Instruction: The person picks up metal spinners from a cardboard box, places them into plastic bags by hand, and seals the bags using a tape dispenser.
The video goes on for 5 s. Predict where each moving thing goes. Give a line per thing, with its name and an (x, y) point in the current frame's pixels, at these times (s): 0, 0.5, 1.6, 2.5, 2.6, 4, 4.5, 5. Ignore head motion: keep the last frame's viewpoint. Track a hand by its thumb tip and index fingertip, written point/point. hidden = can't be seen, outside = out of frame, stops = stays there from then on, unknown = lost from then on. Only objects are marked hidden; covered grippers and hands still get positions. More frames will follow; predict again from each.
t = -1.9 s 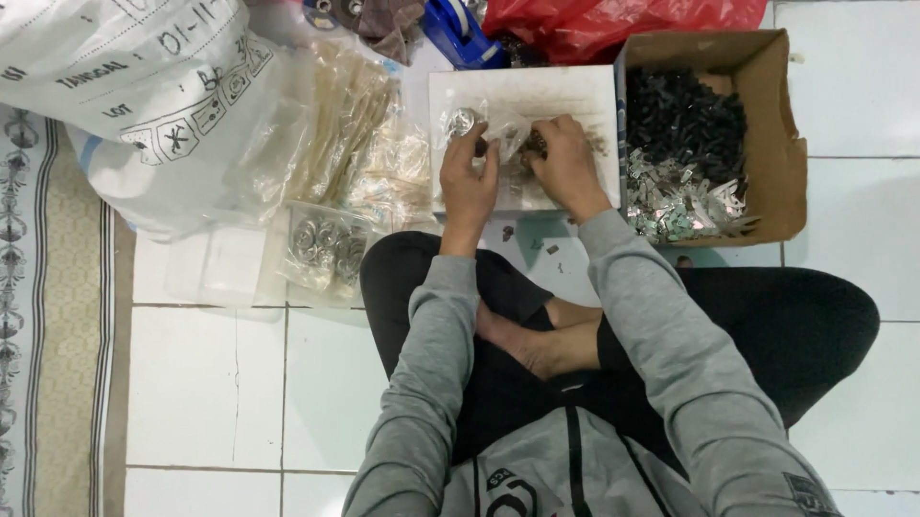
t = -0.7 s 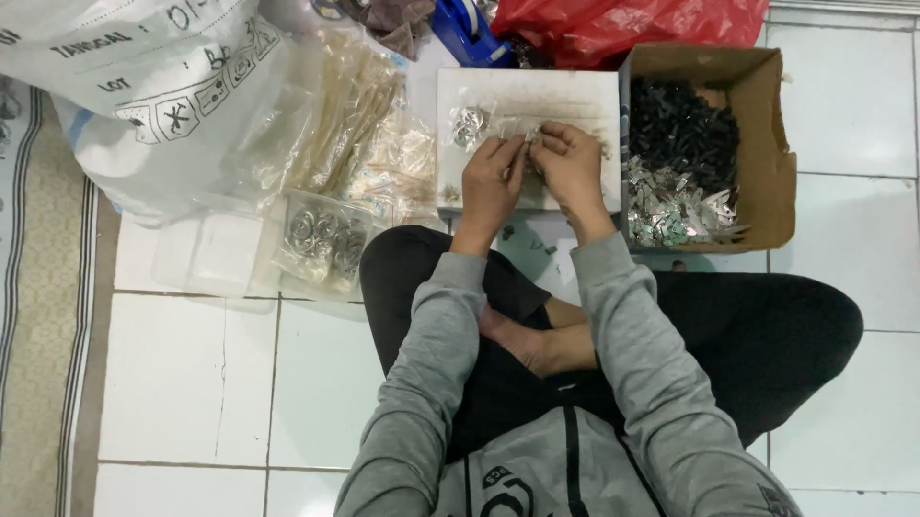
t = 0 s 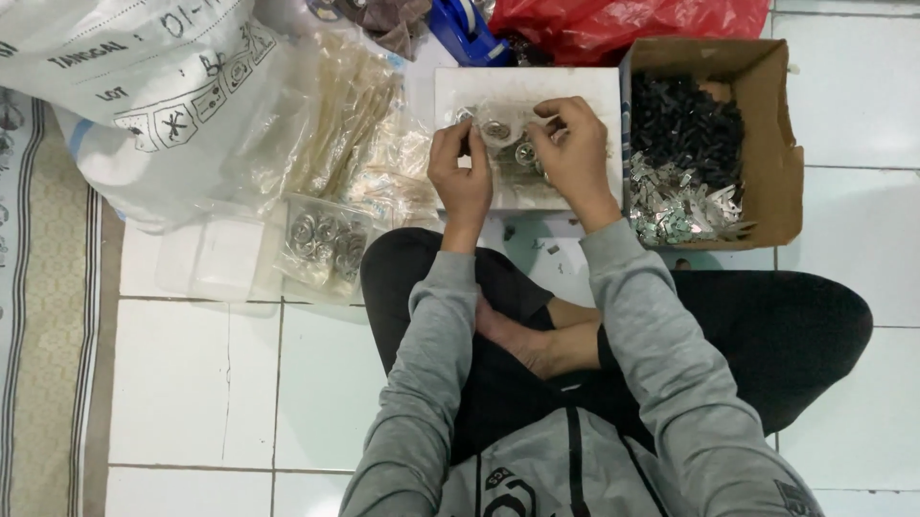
round metal spinner: (526, 152) (527, 148) (574, 140) (546, 130) (543, 132) (523, 136) hidden hidden
left hand: (471, 129)/(476, 120) (482, 132)/(489, 127) (513, 136)/(515, 129) (502, 134)/(504, 127) (502, 135)/(504, 128) (507, 136)/(510, 128) (518, 138)/(520, 131) (490, 130)/(496, 123)
right hand: (531, 125)/(535, 109) (512, 147)/(518, 131) (561, 142)/(574, 138) (530, 165)/(557, 121) (526, 168)/(545, 118) (518, 142)/(523, 127) (555, 157)/(571, 135) (559, 137)/(555, 130)

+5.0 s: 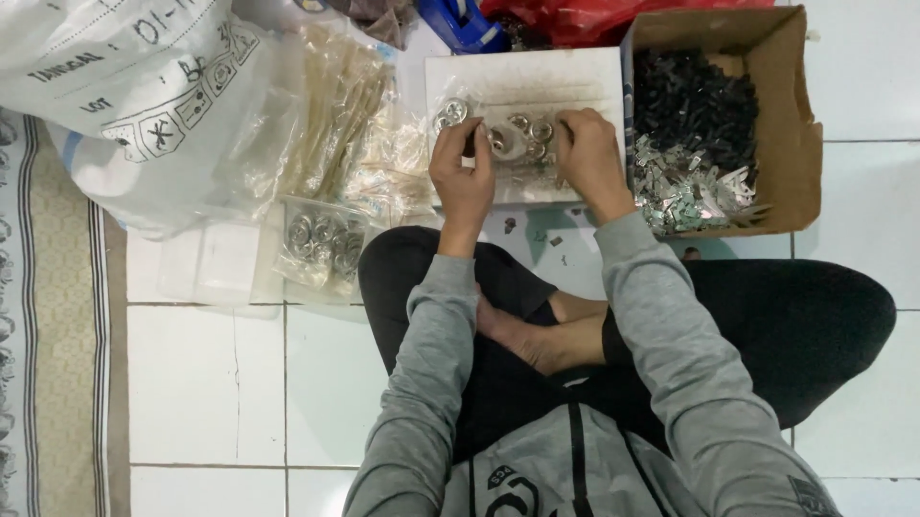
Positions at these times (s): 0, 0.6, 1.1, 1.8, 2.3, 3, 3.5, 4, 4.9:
round metal spinner: (542, 131) (539, 140) (537, 154) (539, 145) (487, 138) hidden hidden hidden hidden
round metal spinner: hidden hidden hidden hidden (523, 158) (542, 141) (529, 159) (535, 156) (493, 138)
left hand: (480, 127)/(486, 120) (479, 126)/(483, 118) (481, 128)/(487, 121) (481, 126)/(486, 120) (463, 125)/(468, 116) (474, 124)/(480, 117) (471, 126)/(477, 119) (477, 126)/(483, 119) (472, 129)/(476, 118)
right hand: (556, 128)/(552, 120) (532, 150)/(543, 123) (526, 164)/(538, 143) (533, 152)/(541, 136) (533, 129)/(533, 110) (523, 162)/(534, 132) (525, 173)/(535, 147) (537, 158)/(548, 151) (511, 132)/(521, 105)

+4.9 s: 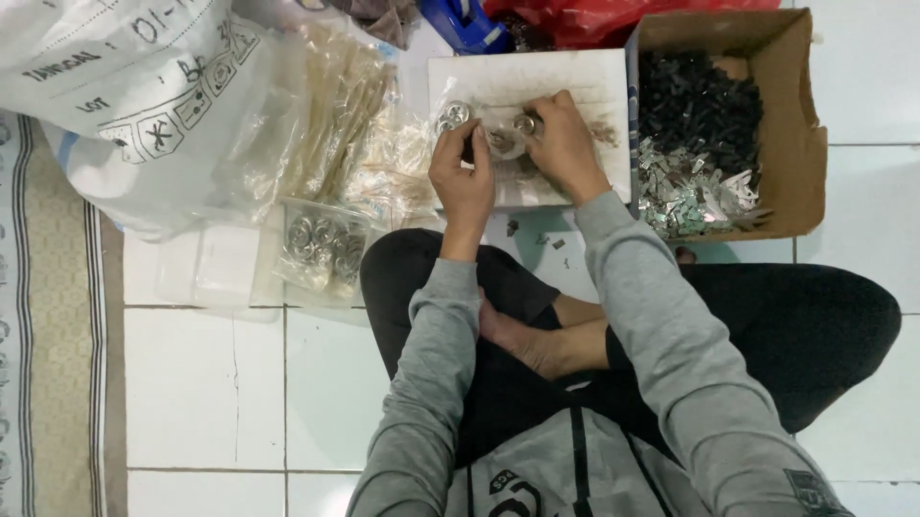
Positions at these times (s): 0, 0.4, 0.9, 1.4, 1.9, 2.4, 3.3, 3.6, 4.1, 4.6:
clear plastic bag of metal spinners: (477, 129) (475, 129) (475, 131) (468, 131) (480, 142) (533, 136) (535, 125) (530, 131) (552, 120) (544, 137)
round metal spinner: (526, 125) (528, 124) (529, 121) (546, 129) (522, 146) hidden hidden hidden hidden hidden
left hand: (478, 132)/(481, 120) (478, 132)/(482, 121) (479, 129)/(485, 122) (480, 128)/(486, 121) (516, 167)/(498, 147) (511, 174)/(497, 129) (528, 159)/(512, 116) (531, 190)/(532, 143) (531, 110)/(532, 87) (546, 139)/(523, 90)
right hand: (515, 134)/(526, 107) (512, 133)/(530, 117) (520, 137)/(527, 111) (543, 129)/(561, 122) (524, 156)/(514, 132) (561, 184)/(565, 155) (556, 175)/(548, 158) (559, 186)/(550, 155) (577, 107)/(550, 84) (565, 186)/(552, 162)

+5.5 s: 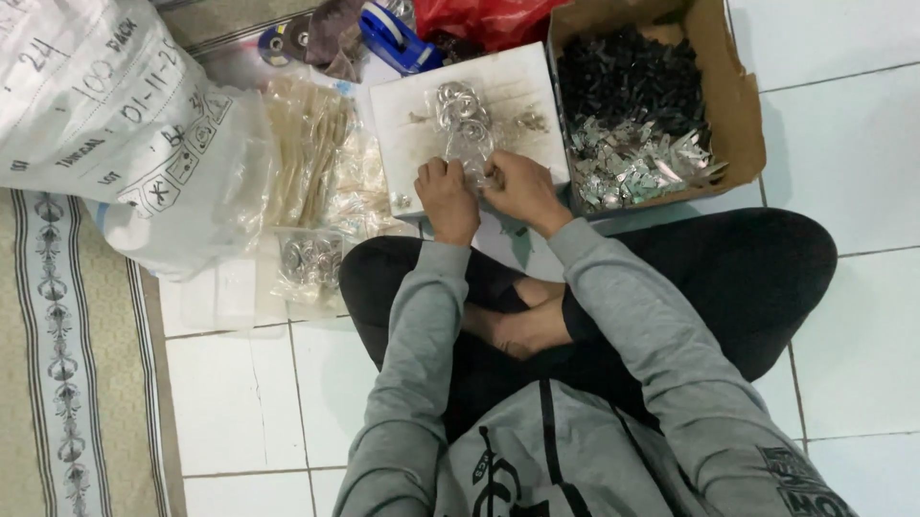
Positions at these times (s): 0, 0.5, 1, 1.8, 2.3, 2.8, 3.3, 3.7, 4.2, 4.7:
clear plastic bag of metal spinners: (464, 126) (464, 129) (464, 133) (461, 139) (457, 139) (456, 137) (453, 134) (451, 132) (454, 130) (444, 122)
left hand: (453, 177)/(459, 182) (465, 197)/(471, 158) (477, 209)/(478, 187) (456, 184)/(461, 180) (449, 188)/(457, 180) (450, 177)/(452, 171) (442, 164)/(433, 154) (475, 188)/(469, 154) (488, 190)/(469, 149) (480, 179)/(462, 146)
right hand: (485, 185)/(490, 177) (502, 175)/(491, 179) (509, 208)/(484, 182) (495, 170)/(496, 163) (479, 201)/(476, 181) (483, 162)/(481, 164) (476, 152)/(484, 150) (475, 154)/(487, 140) (476, 148)/(492, 115) (414, 50)/(420, 42)

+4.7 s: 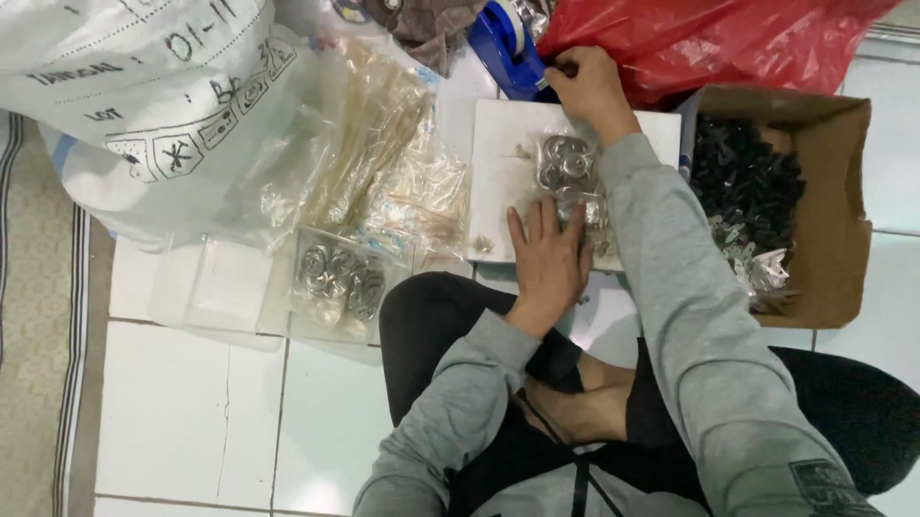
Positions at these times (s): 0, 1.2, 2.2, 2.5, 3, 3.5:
piece of clear tape: hidden (555, 80) (564, 189) (566, 184) (563, 187) hidden
left hand: (588, 243)/(580, 201) (582, 248)/(579, 206) (583, 249)/(565, 214) (581, 255)/(563, 213) (574, 248)/(565, 214) (571, 216)/(575, 207)
right hand: (547, 69)/(552, 61) (553, 92)/(567, 68) (568, 192)/(578, 177) (567, 188)/(581, 176) (563, 188)/(588, 179) (631, 214)/(639, 205)

